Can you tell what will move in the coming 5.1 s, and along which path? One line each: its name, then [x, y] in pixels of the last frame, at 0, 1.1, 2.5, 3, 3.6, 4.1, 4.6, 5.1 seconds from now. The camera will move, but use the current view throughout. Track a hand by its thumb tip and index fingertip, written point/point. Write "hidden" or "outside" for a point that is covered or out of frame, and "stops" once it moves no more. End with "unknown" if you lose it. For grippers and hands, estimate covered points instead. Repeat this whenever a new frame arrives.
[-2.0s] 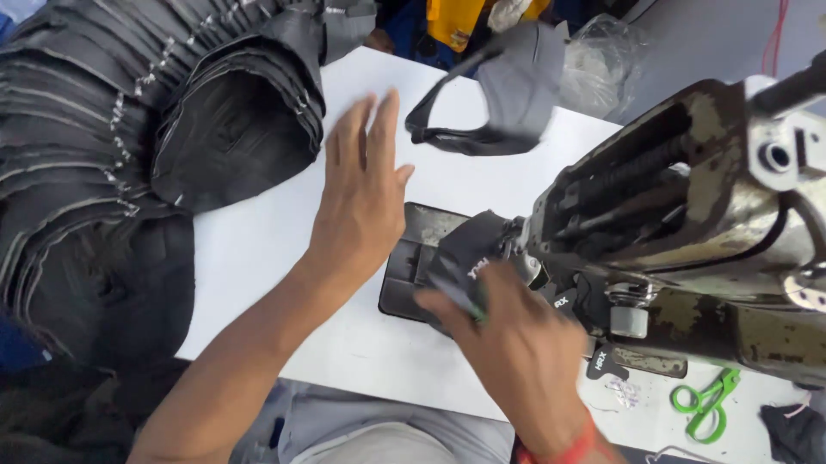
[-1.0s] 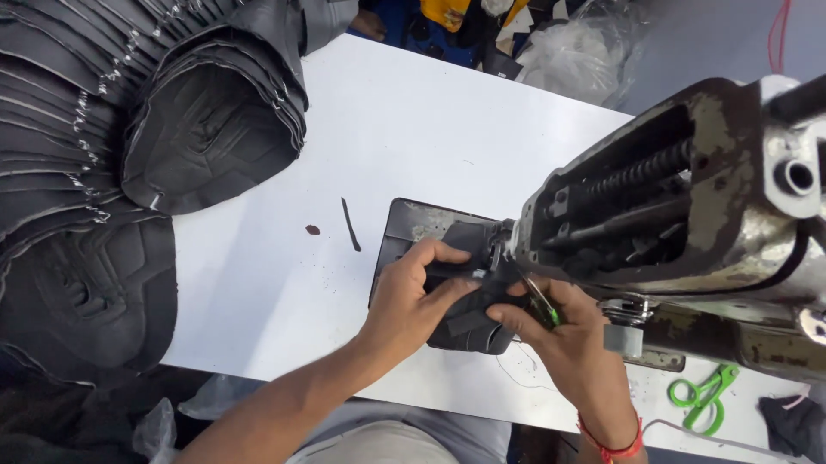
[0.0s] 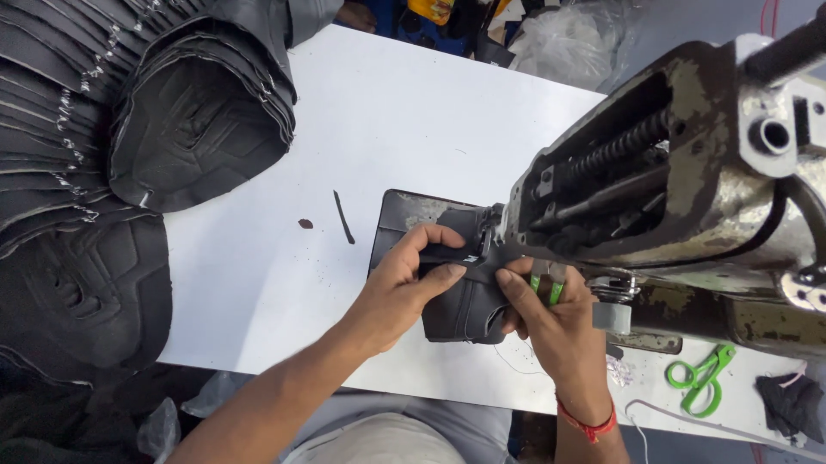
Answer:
black shoe upper: [462, 286] [457, 277] [464, 242] [467, 239] [468, 243] [463, 222] [460, 217] [444, 238]
green thread snips: [546, 284] [554, 321] hidden [569, 279] [505, 353] [525, 316] [540, 293] hidden
left hand: [459, 267]/[462, 247] [462, 265]/[457, 260] [467, 246]/[462, 232] [468, 262]/[476, 220] [467, 269]/[463, 212] [472, 246]/[457, 194] [474, 239]/[452, 198] [443, 275]/[429, 318]
right hand: [508, 275]/[508, 274] [556, 268]/[535, 281] [515, 255]/[505, 251] [523, 264]/[515, 254] [472, 323]/[487, 299] [493, 284]/[504, 257] [506, 266]/[509, 246] [517, 295]/[536, 265]

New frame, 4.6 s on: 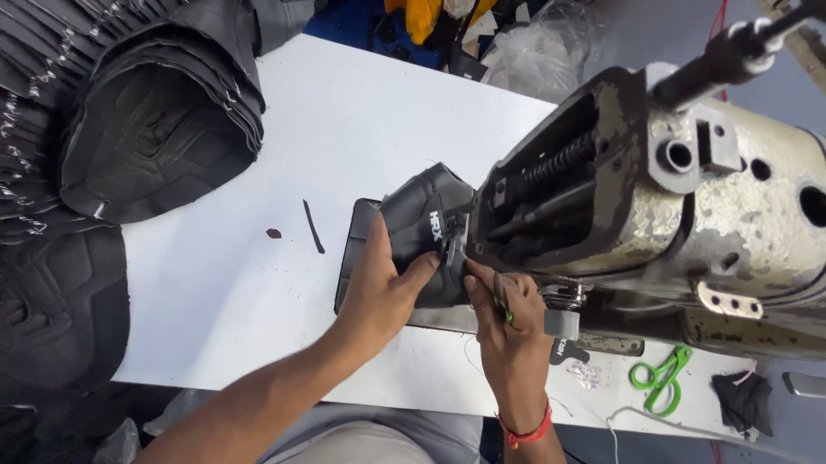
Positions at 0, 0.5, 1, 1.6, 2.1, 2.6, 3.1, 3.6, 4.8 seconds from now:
black shoe upper: [426, 232] [411, 252] [416, 276] [424, 271] [431, 264] [448, 236] [427, 225] [422, 213] [422, 213]
black shoe upper: [157, 142] [157, 142] [157, 142] [157, 142] [157, 142] [157, 142] [157, 142] [157, 142] [307, 283]
black HRX logo patch: hidden hidden hidden hidden hidden hidden hidden [491, 315] [491, 362]
green thread snips: [503, 307] hidden hidden hidden hidden hidden hidden hidden [532, 387]
left hand: [439, 254]/[419, 213] [409, 291]/[397, 333] [421, 247]/[414, 205] [425, 282]/[424, 234] [433, 282]/[428, 231] [448, 242]/[461, 217] [462, 223]/[492, 203] [340, 145]/[346, 91] [355, 359]/[341, 311]
right hand: [471, 280]/[474, 260] [483, 309]/[499, 279] [465, 315]/[462, 277] [478, 297]/[464, 271] [499, 284]/[476, 257] [485, 295]/[477, 271] [492, 306]/[486, 282] [503, 330]/[512, 318] [505, 374]/[506, 366]

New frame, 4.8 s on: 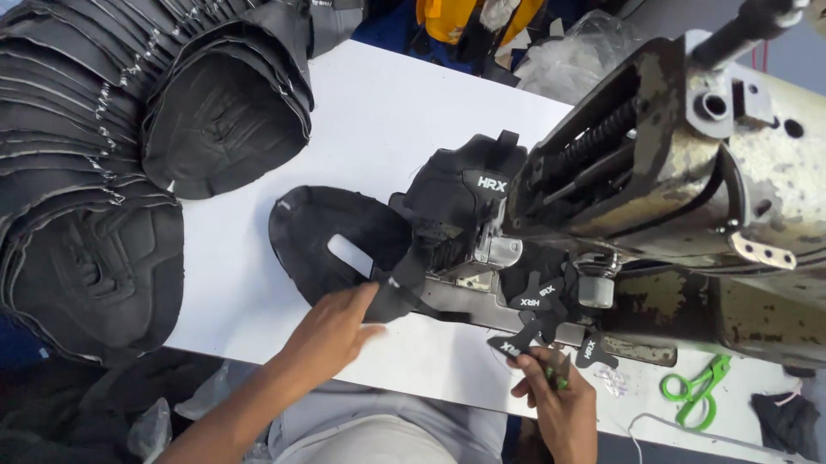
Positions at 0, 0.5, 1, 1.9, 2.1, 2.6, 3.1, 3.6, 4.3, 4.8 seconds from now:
black shoe upper: [346, 251] [469, 390] [495, 374] [504, 365] [505, 363] [497, 360] [486, 358] [484, 357] [473, 342] [463, 278]
black HRX logo patch: [514, 347] [540, 423] [528, 409] [496, 388] [494, 386] [494, 378] [483, 374] [482, 371] [469, 358] [461, 291]
green thread snips: [555, 372] [612, 401] [615, 440] [559, 415] [556, 413] [575, 356] [558, 344] [558, 341] [548, 337] [548, 279]
left hand: [385, 328]/[373, 284] [427, 386]/[446, 367] [481, 376]/[474, 344] [508, 372]/[494, 343] [505, 364]/[493, 338] [500, 353]/[490, 338] [485, 352]/[478, 337] [484, 347]/[472, 335] [470, 332]/[463, 319] [462, 261]/[455, 264]
right hand: [528, 358]/[528, 352] [567, 409]/[563, 403] [564, 406]/[563, 390] [513, 391]/[524, 378] [514, 391]/[524, 379] [517, 373]/[528, 318] [501, 365]/[522, 328] [499, 362]/[529, 324] [492, 361]/[521, 314] [510, 308]/[511, 277]

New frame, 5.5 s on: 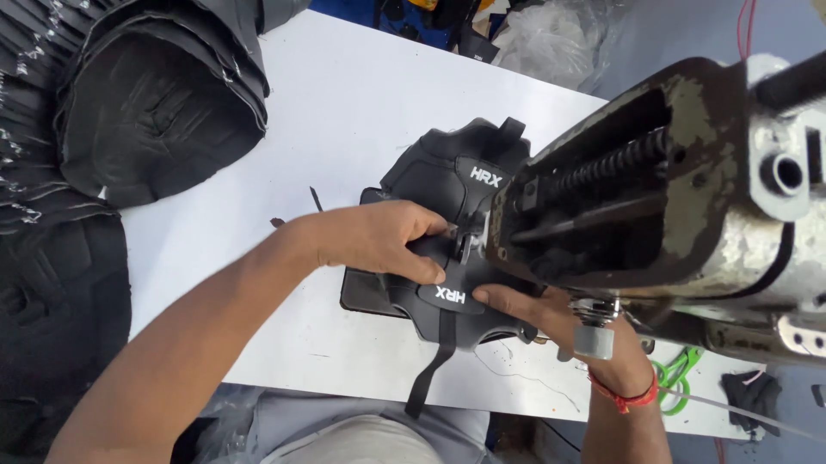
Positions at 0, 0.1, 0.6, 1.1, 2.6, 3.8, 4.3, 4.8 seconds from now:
black shoe upper: [454, 168] [454, 168] [454, 168] [454, 168] [454, 168] [370, 193] [388, 161] [413, 166]
black shoe upper: [452, 284] [454, 284] [454, 272] [460, 276] [477, 235] [425, 301] stops
black HRX logo patch: [450, 295] [452, 291] [455, 263] [452, 261] [458, 222] [447, 266] stops
green thread snips: hidden hidden hidden hidden hidden hidden [473, 315] [535, 317]
left hand: [440, 277]/[455, 258] [443, 277]/[456, 261] [447, 222]/[457, 186] [461, 277]/[445, 231] [462, 250]/[431, 205] [340, 234]/[297, 212] [352, 234]/[337, 234] [330, 257]/[353, 236]
right hand: [483, 291]/[506, 288] [481, 287]/[502, 281] [483, 280]/[501, 267] [484, 278]/[494, 258] [525, 203]/[527, 178] [620, 307]/[606, 294] [443, 319]/[490, 307] [402, 249]/[444, 258]

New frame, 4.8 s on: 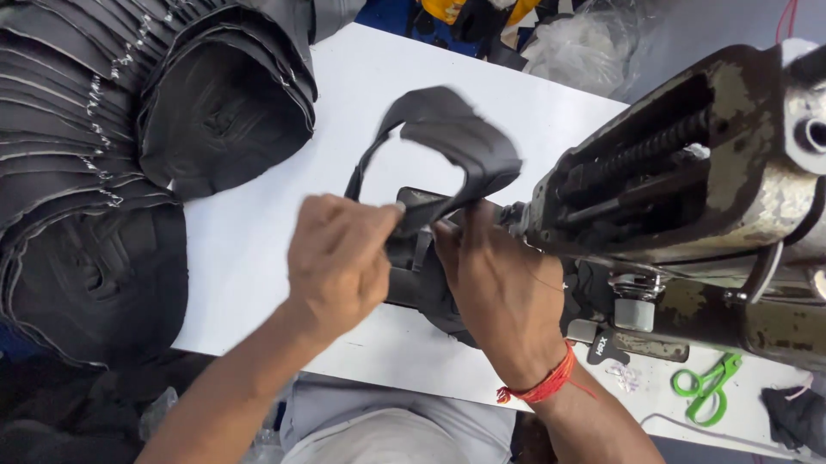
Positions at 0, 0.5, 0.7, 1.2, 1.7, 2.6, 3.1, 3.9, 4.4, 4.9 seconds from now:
black shoe upper: [445, 155] [511, 84] stops
black shoe upper: [441, 286] [480, 275] [473, 272] [476, 278] [474, 283] [474, 273] [470, 272] stops
green thread snips: [559, 297] [602, 304] [581, 293] [563, 284] [557, 283] [556, 277] [554, 273] [560, 297] [563, 283] [556, 284]
left hand: [372, 231]/[397, 208] [461, 284]/[487, 223] [458, 284]/[478, 235] [468, 261]/[463, 243] [478, 255]/[465, 245] [474, 265]/[464, 243] [457, 261]/[451, 222] [476, 260]/[455, 269] [477, 263]/[475, 265] [476, 265]/[463, 266]
right hand: [436, 228]/[475, 238] [578, 284]/[572, 280] [544, 290]/[543, 283] [525, 285]/[515, 272] [517, 285]/[520, 270] [518, 277]/[517, 268] [512, 273]/[512, 263] [531, 279]/[528, 269] [522, 279]/[520, 268] [512, 279]/[517, 256]

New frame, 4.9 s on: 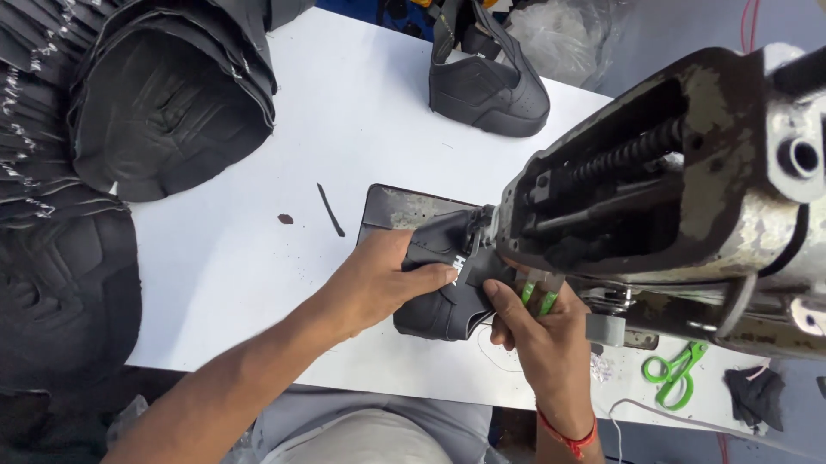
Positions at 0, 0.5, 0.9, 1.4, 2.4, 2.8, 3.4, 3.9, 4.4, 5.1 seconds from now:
black shoe upper: [445, 276] [452, 257] [452, 249] [455, 258] [458, 256] [456, 252] [458, 229] [452, 223] [455, 221] [445, 265]
black HRX logo patch: [458, 268] [464, 248] [461, 246] [462, 250] [461, 250] [462, 241] [468, 222] [462, 213] [470, 208] [447, 256]
green thread snips: [538, 291] [542, 269] [552, 287] [499, 365] [535, 288] [529, 285] [488, 334] [506, 317] [491, 321] [483, 344]
left hand: [454, 275]/[442, 275] [460, 254]/[445, 257] [457, 263]/[460, 237] [459, 274]/[451, 239] [462, 271]/[447, 233] [462, 261]/[446, 214] [458, 244]/[454, 183] [456, 241]/[447, 192] [459, 218]/[457, 197] [449, 217]/[460, 177]
right hand: [493, 287]/[498, 262] [502, 256]/[492, 268] [513, 265]/[500, 277] [467, 335]/[479, 302] [497, 270]/[498, 251] [498, 268]/[497, 249] [466, 313]/[478, 268] [480, 291]/[491, 254] [473, 291]/[490, 253] [493, 313]/[483, 277]

